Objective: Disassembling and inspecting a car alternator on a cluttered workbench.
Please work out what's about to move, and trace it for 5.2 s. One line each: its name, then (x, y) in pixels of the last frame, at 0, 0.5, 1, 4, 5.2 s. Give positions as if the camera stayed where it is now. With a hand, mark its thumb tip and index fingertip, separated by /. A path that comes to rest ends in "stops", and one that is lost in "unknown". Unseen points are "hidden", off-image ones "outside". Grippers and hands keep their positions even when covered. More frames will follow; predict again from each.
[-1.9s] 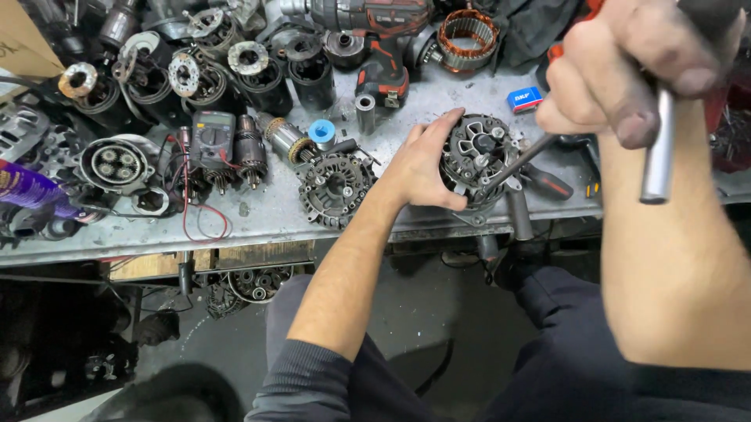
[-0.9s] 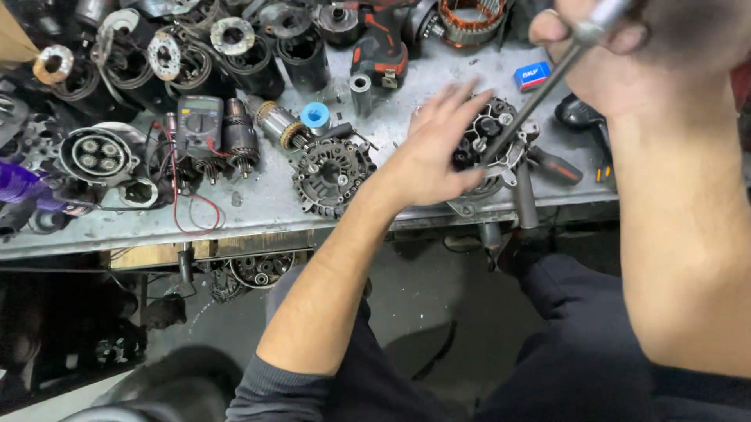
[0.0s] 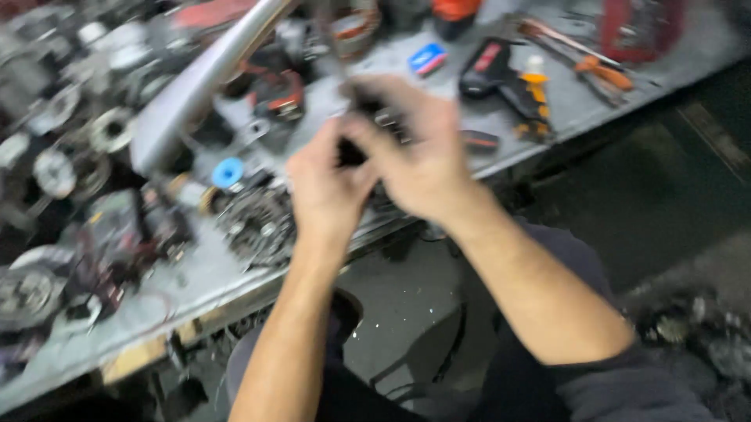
T-handle socket wrench: (329, 47) (372, 57) (313, 106) (547, 122) (496, 60)
alternator rear housing with stator: (387, 129) (387, 129) (387, 129) (392, 153) (393, 165)
left hand: (374, 157)/(363, 127) (378, 160)/(364, 132) (404, 139)/(395, 131) (375, 213)/(358, 117) (378, 221)/(351, 124)
right hand: (346, 124)/(349, 100) (341, 129)/(342, 97) (358, 110)/(363, 102) (669, 4)/(664, 53) (597, 4)/outside

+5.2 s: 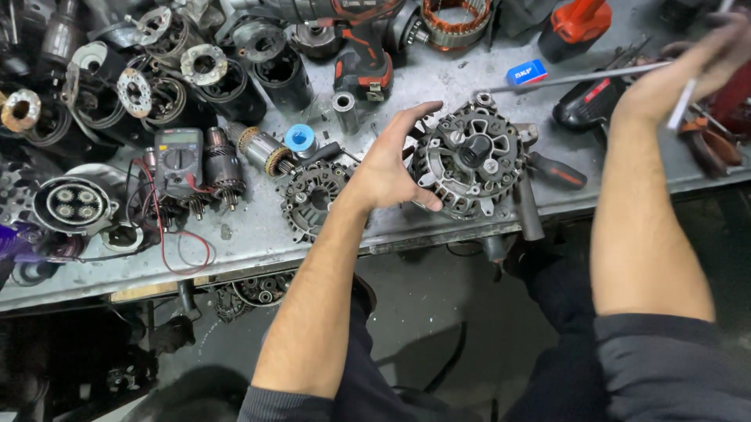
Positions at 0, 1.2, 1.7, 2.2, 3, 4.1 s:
T-handle socket wrench: (610, 74) (544, 134) stops
screwdriver with black and red handle: (540, 163) (540, 163) (563, 183) (576, 200) (653, 270) (622, 255)
alternator rear housing with stator: (469, 158) (472, 155) (469, 151) (468, 143) (465, 143) (455, 138)
alternator front housing with rotor: (469, 193) (471, 193) (469, 188) (468, 184) (467, 184) (457, 177)
left hand: (438, 212)/(439, 105) (446, 213)/(422, 120) (448, 214)/(417, 114) (449, 212)/(415, 105) (448, 208)/(412, 105) (449, 206)/(405, 103)
right hand: (730, 39)/(727, 24) (495, 211)/(499, 125) (544, 184)/(543, 148) (574, 207)/(563, 142) (644, 258)/(635, 221) (615, 220)/(608, 233)

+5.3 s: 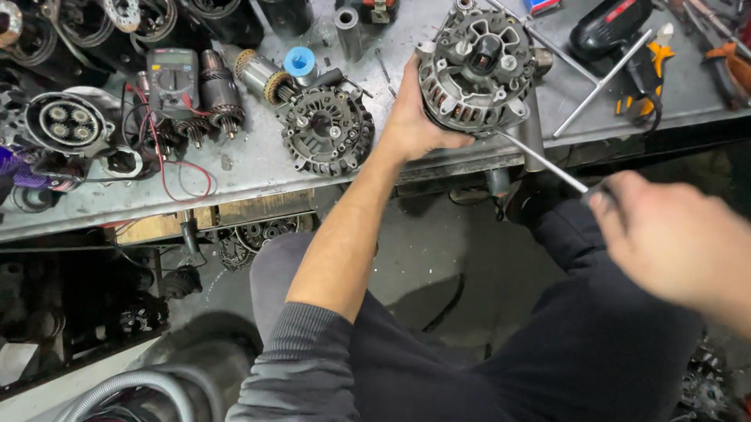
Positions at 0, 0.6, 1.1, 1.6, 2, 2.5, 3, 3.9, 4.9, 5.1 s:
screwdriver with black and red handle: (581, 190) (500, 199) (585, 190) (566, 190) (514, 187) (520, 185) (517, 182) (581, 176) (513, 189) (507, 199)
alternator front housing with rotor: (472, 115) (485, 113) (489, 118) (484, 113) (481, 111) (483, 113) (479, 113) (487, 120) (476, 112) (477, 108)
left hand: (471, 142)/(420, 48) (471, 139)/(416, 36) (470, 143)/(430, 33) (468, 144)/(422, 33) (467, 142)/(414, 33) (464, 139)/(413, 38) (467, 139)/(414, 39) (461, 146)/(423, 34) (459, 142)/(417, 35) (456, 142)/(414, 36)
right hand: (591, 201)/(611, 203) (511, 223)/(518, 204) (601, 203)/(600, 187) (570, 206)/(584, 208) (510, 205)/(519, 202) (502, 224)/(518, 222) (499, 224)/(509, 216) (595, 209)/(620, 187) (506, 213)/(526, 206) (493, 227)/(516, 216)

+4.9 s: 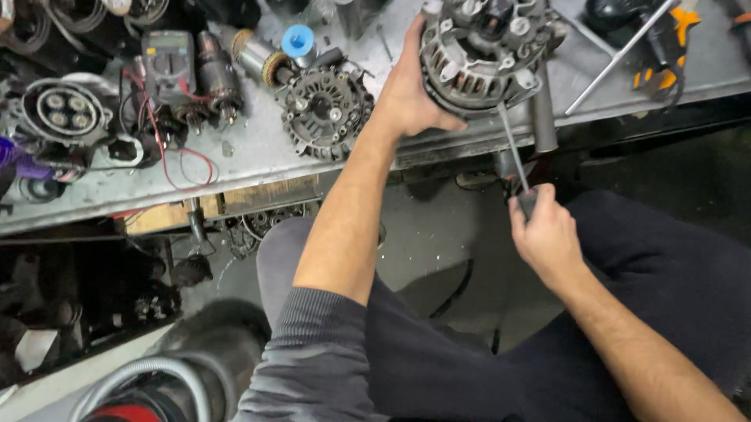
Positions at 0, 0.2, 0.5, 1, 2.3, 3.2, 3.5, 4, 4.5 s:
screwdriver with black and red handle: (521, 176) (515, 186) (490, 174) (504, 161) (645, 11) outside outside (569, 36) (532, 121)
alternator rear housing with stator: (483, 45) (484, 38) (485, 41) (483, 40) outside outside outside outside outside
alternator front housing with rotor: (481, 94) (483, 90) (482, 92) (478, 90) (471, 30) stops
left hand: (464, 126)/(419, 10) (461, 127)/(415, 11) (463, 127)/(420, 8) (460, 129)/(425, 8) (419, 7)/outside (220, 14)/outside (181, 25)/outside (205, 19)/outside outside
right hand: (514, 201)/(535, 193) (500, 216)/(524, 204) (477, 193)/(493, 189) (508, 194)/(530, 183) (521, 83)/outside (587, 26)/(593, 17) (473, 32)/outside (556, 74)/(585, 45) (526, 158)/(544, 139)

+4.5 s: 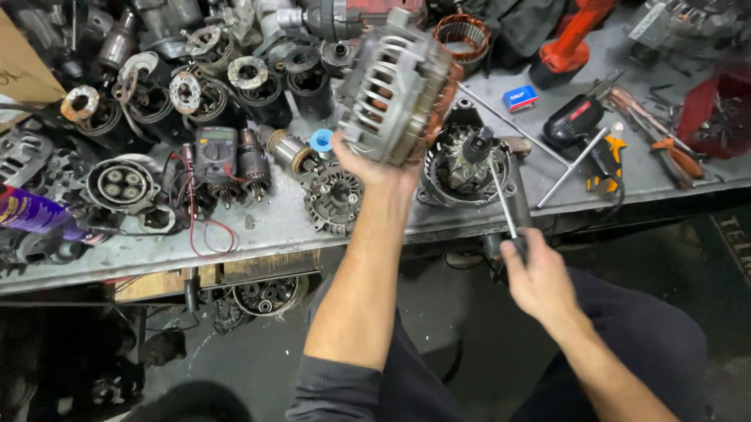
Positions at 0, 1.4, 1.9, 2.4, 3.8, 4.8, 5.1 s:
screwdriver with black and red handle: (509, 217) (493, 226) (505, 227) (505, 123) (509, 129) stops
alternator rear housing with stator: (397, 94) (474, 121) (469, 118) (391, 125) (368, 113) (439, 140) (516, 155)
left hand: (343, 124)/(379, 84) (403, 121)/(438, 106) (400, 120)/(436, 102) (321, 140)/(359, 111) (307, 139)/(336, 105) (370, 150)/(386, 123) (528, 197)/(448, 132)
right hand: (507, 245)/(519, 231) (487, 235)/(492, 232) (507, 240)/(509, 238) (514, 127)/(532, 106) (511, 164)/(519, 134) (492, 189)/(510, 134) (620, 158)/(541, 119)

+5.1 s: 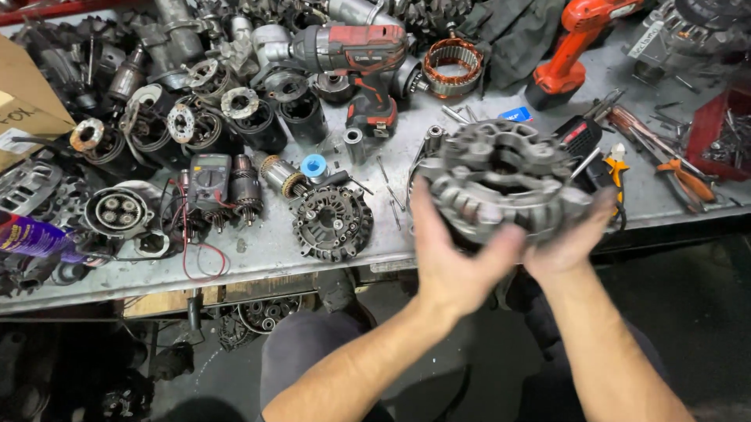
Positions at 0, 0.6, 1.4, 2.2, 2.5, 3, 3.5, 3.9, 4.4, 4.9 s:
alternator rear housing with stator: (502, 185) (600, 241) (568, 95) (486, 116) (455, 126) (453, 117) stops
alternator front housing with rotor: (437, 176) (437, 176) (437, 176) (437, 176) (437, 176) (444, 189) (455, 185) (455, 187) stops
left hand: (513, 231)/(433, 161) (588, 298)/(609, 257) (407, 176)/(395, 167) (393, 194)/(393, 180) (398, 200)/(397, 183) (430, 187)/(406, 182) (435, 173)/(402, 175) (422, 174)/(396, 183) (441, 211)/(406, 187) (452, 227)/(409, 170)
right hand: (613, 188)/(535, 143) (722, 191)/(632, 161) (640, 92)/(577, 57) (511, 88)/(501, 106) (469, 101)/(478, 119) (488, 168)/(493, 165) (504, 162)/(490, 167) (478, 202)/(480, 181) (472, 249)/(484, 173) (476, 256)/(485, 175)

